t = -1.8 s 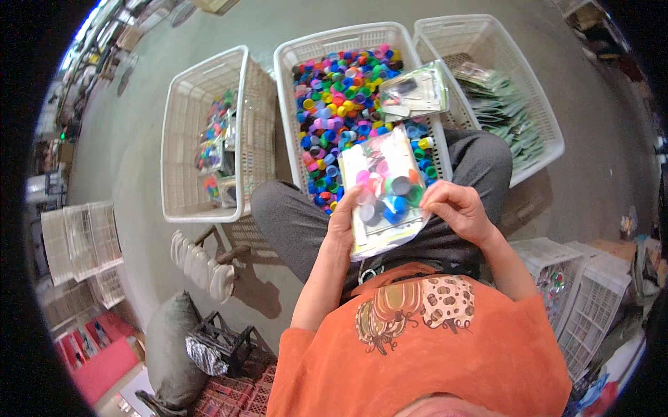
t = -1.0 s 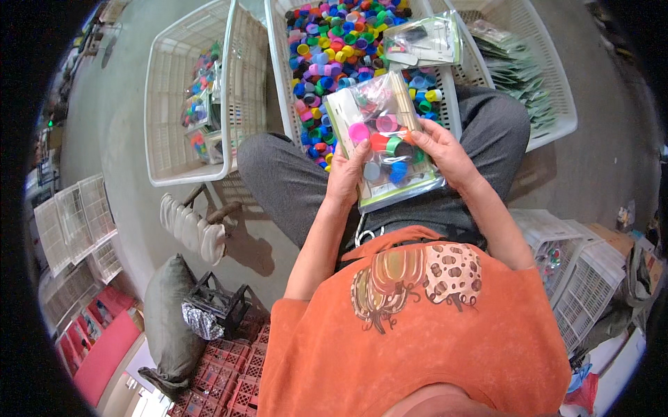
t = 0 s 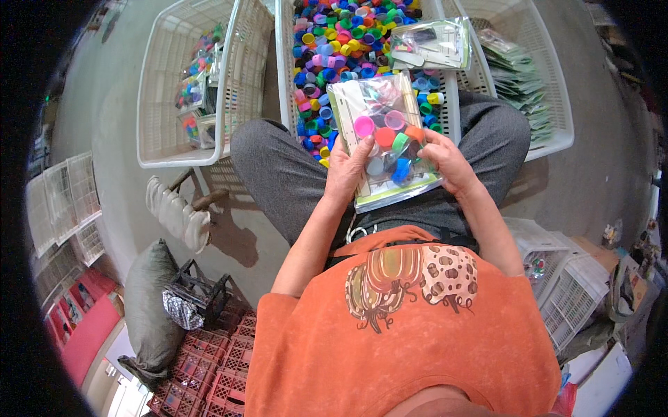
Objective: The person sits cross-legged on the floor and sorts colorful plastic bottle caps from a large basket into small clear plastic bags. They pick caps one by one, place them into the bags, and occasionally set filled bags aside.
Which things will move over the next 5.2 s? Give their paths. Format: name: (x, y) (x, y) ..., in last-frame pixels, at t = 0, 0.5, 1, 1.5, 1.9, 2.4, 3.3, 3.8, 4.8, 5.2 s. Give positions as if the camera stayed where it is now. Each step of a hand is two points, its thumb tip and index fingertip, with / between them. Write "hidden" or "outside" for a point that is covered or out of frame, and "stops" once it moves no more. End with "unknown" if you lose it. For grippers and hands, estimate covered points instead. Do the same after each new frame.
clear bag with cards and pink and assorted caps: (384, 141) (384, 139) (381, 139) (385, 140) (383, 139) (264, 93) (196, 125) stops
clear bag with cards, sticks and a black piece: (430, 45) (430, 45) (430, 45) (430, 45) (430, 45) (430, 45) (421, 40) (426, 66) (421, 157) (412, 163)
left hand: (366, 135)/(368, 124) (360, 133)/(364, 122) (359, 133)/(363, 123) (363, 137)/(363, 124) (353, 131)/(362, 123) (235, 113)/(251, 95) (318, 105)/(322, 99) (357, 113)/(360, 106) (421, 177)/(412, 177) (419, 175)/(411, 171)
right hand: (420, 152)/(403, 136) (422, 155)/(402, 134) (406, 161)/(402, 124) (401, 158)/(401, 124) (400, 150)/(400, 122) (426, 130)/(413, 122) (442, 51)/(437, 53) (431, 71)/(428, 76) (432, 176)/(423, 189) (425, 189)/(421, 197)

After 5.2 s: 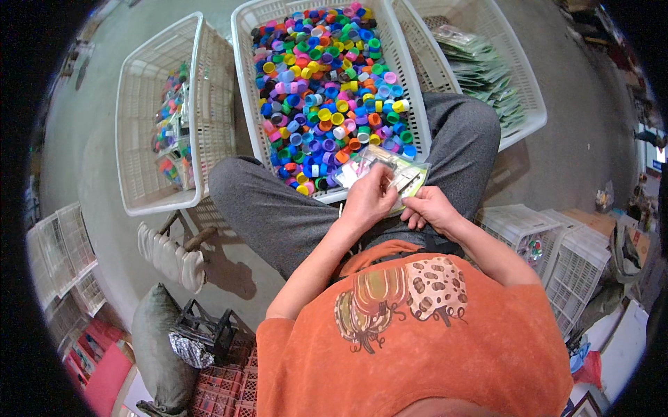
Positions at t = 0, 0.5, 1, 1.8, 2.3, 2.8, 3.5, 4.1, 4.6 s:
clear bag with cards, sticks and a black piece: (386, 175) (381, 166) (362, 166) (376, 166) (385, 164) (397, 152) (396, 153) (386, 163) (391, 158)
purple bottle cap: hidden hidden hidden hidden hidden hidden hidden (314, 140) (389, 168)
left hand: (394, 186)/(386, 183) (389, 182)/(384, 182) (397, 188)/(393, 188) (375, 177)/(369, 174) (320, 144)/(319, 142) (291, 139)/(297, 122) (308, 149)/(299, 145) (318, 149)/(310, 146) (381, 181)/(385, 162)
right hand: (404, 198)/(401, 207) (411, 178)/(405, 196) (404, 179)/(401, 191) (395, 203)/(392, 190) (421, 172)/(415, 165) (423, 173)/(417, 160) (421, 169)/(416, 159) (410, 178)/(406, 170) (404, 181)/(400, 172)

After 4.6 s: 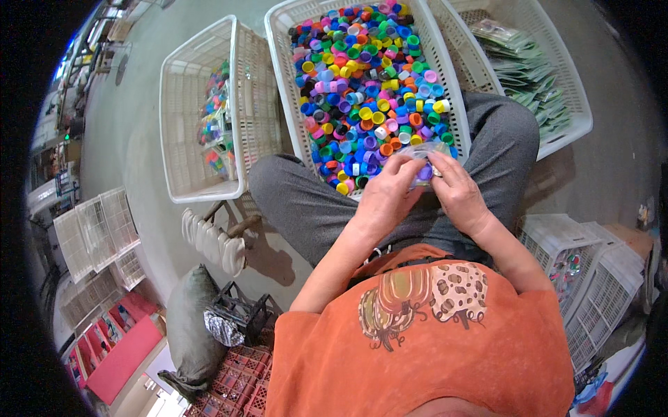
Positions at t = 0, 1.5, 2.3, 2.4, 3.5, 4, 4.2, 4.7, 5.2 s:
white bottle cap: hidden (375, 129) (425, 160) (422, 159) (427, 162) stops
left hand: (416, 185)/(419, 165) (381, 135)/(370, 125) (399, 176)/(399, 155) (385, 172)/(385, 157) (356, 129)/(354, 123) (361, 124)/(357, 120) (358, 119)/(355, 121) (353, 99)/(350, 98) (344, 63)/(335, 56)

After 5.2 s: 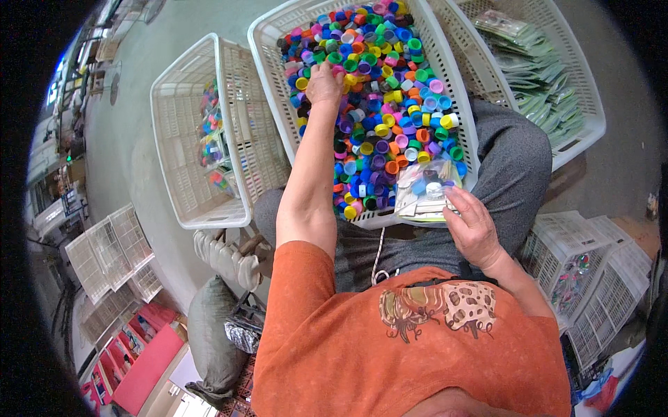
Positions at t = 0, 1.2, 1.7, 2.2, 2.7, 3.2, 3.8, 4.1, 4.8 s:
white bottle cap: (434, 190) (430, 201) (427, 196) (428, 190) (427, 193) (426, 195) stops
red bottle cap: hidden hidden (365, 147) (362, 186) (396, 195) (428, 203) (429, 212) stops
left hand: (341, 73)/(331, 66) (352, 139)/(351, 126) (361, 138)/(365, 137) (384, 186)/(370, 178) (440, 223)/(440, 206) (363, 143)/(354, 136) (392, 82)/(390, 71) (392, 84)/(388, 75) (432, 227)/(439, 207)
right hand: (453, 220)/(451, 210) (452, 234)/(447, 221) (447, 229)/(444, 218) (447, 223)/(443, 214) (439, 223)/(437, 217) (448, 232)/(443, 224) (449, 245)/(443, 234) (447, 243)/(441, 233) (440, 226)/(439, 216)

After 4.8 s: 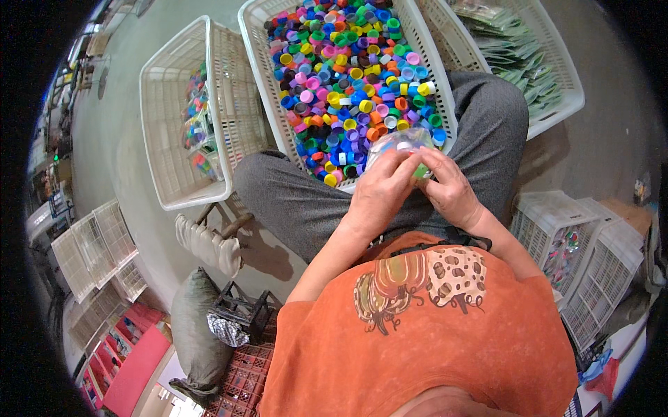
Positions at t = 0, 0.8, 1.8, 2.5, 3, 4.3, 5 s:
clear bag with cards, sticks and a black piece: (402, 146) (405, 161) stops
left hand: (413, 181)/(419, 158) (352, 113)/(346, 111) (333, 104)/(325, 100) (313, 94)/(332, 100) (343, 114)/(341, 105) (324, 123)/(319, 121) (328, 139)/(329, 134)
right hand: (422, 183)/(420, 173) (431, 199)/(425, 190) (431, 203)/(426, 194) (430, 200)/(424, 190) stops

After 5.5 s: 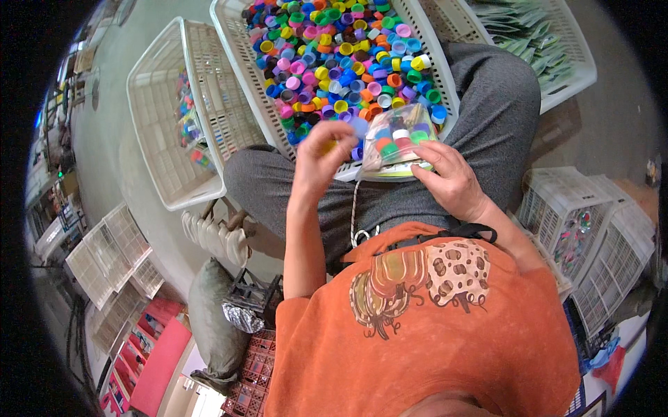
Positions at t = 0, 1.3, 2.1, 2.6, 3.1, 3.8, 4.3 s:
yellow bottle cap: (328, 147) (389, 157) (389, 153) (389, 150) (388, 150) (387, 151) hidden
pale blue bottle cap: (358, 127) (401, 159) (402, 151) hidden hidden hidden hidden
left hand: (353, 143)/(351, 133) (393, 173)/(381, 167) (402, 158)/(387, 155) (378, 151)/(370, 147) (334, 112)/(328, 102) (345, 94)/(342, 83) (358, 127)/(357, 122)

